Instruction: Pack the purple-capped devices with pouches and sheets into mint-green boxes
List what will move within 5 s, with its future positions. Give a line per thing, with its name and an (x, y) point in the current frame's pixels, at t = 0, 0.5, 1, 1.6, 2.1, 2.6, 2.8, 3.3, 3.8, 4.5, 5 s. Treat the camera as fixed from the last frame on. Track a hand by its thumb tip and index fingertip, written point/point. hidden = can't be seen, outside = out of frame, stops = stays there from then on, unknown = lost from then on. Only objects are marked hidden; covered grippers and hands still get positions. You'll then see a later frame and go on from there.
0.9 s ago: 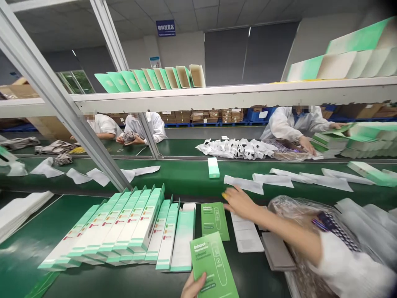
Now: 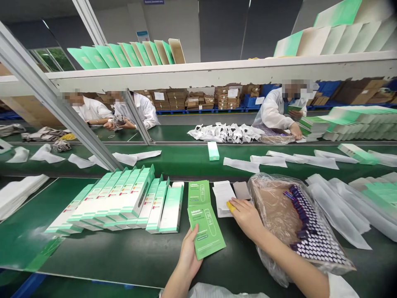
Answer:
green instruction leaflet: (207, 230) (203, 234) (209, 227) (204, 217) (206, 214) (206, 213) (206, 212) (209, 204) (209, 204) (220, 198) (223, 199)
white printed sheet: (224, 197) (213, 221) (222, 237) (217, 229) (219, 224) (218, 223) (218, 223) (223, 222) (219, 220) (209, 210) (211, 214)
gray fabric pouch: (241, 190) (241, 190) (241, 190) (241, 190) (241, 190) (244, 199) (245, 197) (223, 204) (217, 206) (210, 199) (210, 199)
device in white sleeve: (148, 155) (148, 155) (148, 155) (148, 155) (148, 155) (148, 155) (148, 155) (148, 155) (148, 155) (198, 151) (216, 150)
left hand: (200, 224)/(201, 219) (205, 218)/(210, 215) (220, 226)/(218, 219) (215, 221)/(214, 216) (217, 217)/(216, 212) (217, 217)/(216, 211) (216, 215)/(216, 209) (217, 201)/(216, 197) (221, 205)/(219, 197) (211, 200)/(211, 194) (211, 199)/(211, 194)
right hand: (232, 208)/(228, 207) (218, 246)/(217, 242) (223, 215)/(218, 202) (244, 191)/(243, 187) (246, 189)/(237, 188) (241, 197)/(237, 199) (244, 192)/(242, 197) (226, 210)/(227, 195) (221, 209)/(212, 189) (185, 158)/(184, 155) (219, 134)/(217, 138)

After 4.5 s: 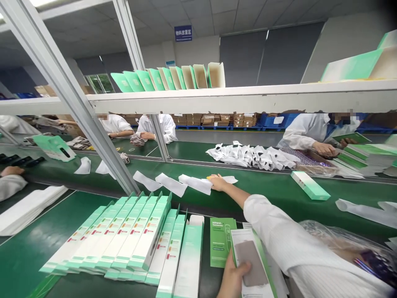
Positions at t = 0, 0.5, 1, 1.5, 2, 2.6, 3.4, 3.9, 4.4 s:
green instruction leaflet: (262, 258) (270, 264) outside outside outside outside outside outside outside
white printed sheet: (253, 286) (259, 297) outside outside outside outside outside outside outside
gray fabric pouch: (251, 262) (258, 276) hidden hidden outside hidden hidden hidden hidden
device in white sleeve: (226, 180) (262, 191) hidden hidden hidden hidden hidden hidden hidden
mint-green product box: (161, 247) (161, 247) (161, 247) (161, 247) (161, 247) (161, 247) (161, 247) (171, 230) (184, 227)
left hand: (251, 261)/(245, 245) (254, 264)/(247, 248) outside outside outside outside outside/(237, 265) (177, 245)/(172, 221) (181, 263)/(180, 232)
right hand: (207, 184)/(206, 179) (255, 163)/(252, 167) (331, 251)/(322, 252) outside/(316, 290) (370, 284)/(349, 248) outside/(288, 263) outside/(271, 276) outside/(270, 276) (317, 297)/(297, 269)

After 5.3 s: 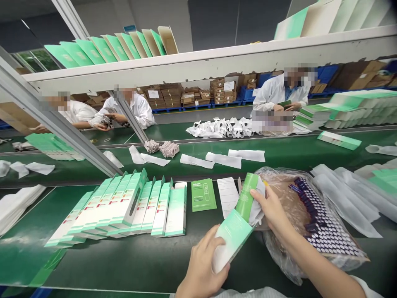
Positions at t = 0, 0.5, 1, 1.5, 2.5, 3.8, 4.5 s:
green instruction leaflet: (247, 197) (238, 194) hidden hidden hidden hidden hidden
device in white sleeve: (257, 204) (250, 197) (226, 234) (228, 241) hidden hidden hidden
mint-green product box: (230, 239) (229, 228) (227, 235) (229, 245) (228, 229) stops
left hand: (220, 264)/(225, 245) (227, 245)/(221, 223) (238, 248)/(227, 219) (235, 258)/(227, 227) (214, 231)/(222, 213) (231, 242)/(232, 235) (231, 240)/(229, 235)
right hand: (250, 188)/(251, 182) (238, 203)/(240, 187) (230, 246)/(214, 227) (286, 192)/(282, 191) (245, 225)/(239, 206) (238, 235)/(232, 225) (236, 235)/(230, 232)

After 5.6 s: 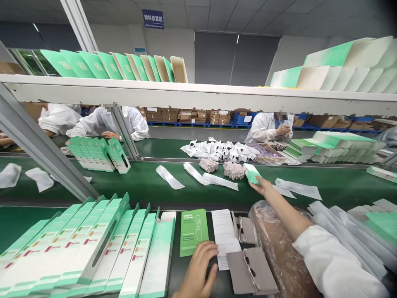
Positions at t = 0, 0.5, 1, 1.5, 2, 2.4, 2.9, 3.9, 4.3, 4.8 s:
mint-green product box: (252, 174) (386, 215) stops
bundle of gray pouches: (208, 165) (208, 165) (218, 157) outside outside stops
stack of gray pouches: (251, 271) (251, 271) (251, 271) (251, 271) (251, 271) (251, 271) (252, 268) (257, 273) (258, 267) (250, 249)
small stack of gray pouches: (245, 229) (245, 229) (245, 229) (245, 229) (245, 232) (246, 226) (248, 223) (253, 256) (257, 249) hidden
right hand: (254, 172)/(252, 173) (232, 163)/(234, 160) (221, 161)/(223, 157) outside (239, 229)/(238, 232) (248, 236)/(239, 216) (254, 224)/(247, 217) (267, 289)/(260, 275) (273, 269)/(261, 257) (261, 262)/(253, 246)

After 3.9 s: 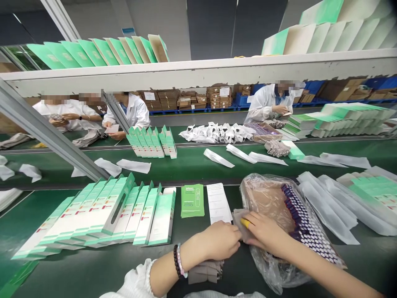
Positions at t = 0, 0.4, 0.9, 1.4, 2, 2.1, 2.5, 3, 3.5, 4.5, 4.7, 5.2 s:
stack of gray pouches: (243, 228) (242, 223) (238, 212) (233, 191) (233, 190) (233, 190) (233, 190) (233, 190) (224, 187) (223, 188) (220, 189) (217, 188)
white printed sheet: (218, 203) (218, 203) (218, 203) (218, 203) (217, 201) (217, 202) (202, 206) (205, 206) (201, 202) stops
left hand: (240, 245)/(240, 242) (234, 241)/(243, 234) (229, 241)/(237, 236) (194, 201)/(186, 189) (190, 198)/(189, 193) (187, 200)/(188, 196) (194, 199)/(197, 193) (200, 200)/(199, 193) (194, 198)/(192, 192) stops
right hand: (248, 236)/(242, 227) (254, 223)/(245, 215) (246, 219)/(239, 209) (239, 196)/(233, 187) (226, 215)/(221, 213) (229, 208)/(223, 205) (214, 225)/(205, 220) (216, 210)/(213, 207) (225, 187)/(227, 179) (231, 189)/(234, 178) (232, 189)/(230, 178) (214, 200)/(212, 190)

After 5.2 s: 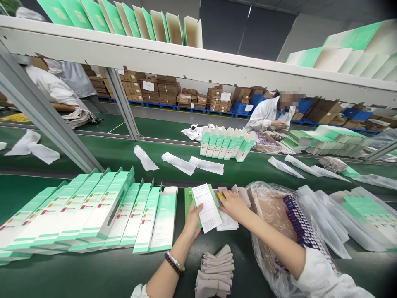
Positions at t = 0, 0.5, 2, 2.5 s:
green instruction leaflet: (195, 204) (193, 205) (219, 212) (218, 210)
white printed sheet: (207, 208) (205, 208) (208, 225) (208, 223)
gray fabric pouch: (224, 194) (223, 194) (207, 206) (206, 204)
right hand: (221, 206)/(218, 195) (218, 202)/(218, 194) (218, 185)/(213, 182) (227, 168)/(228, 164)

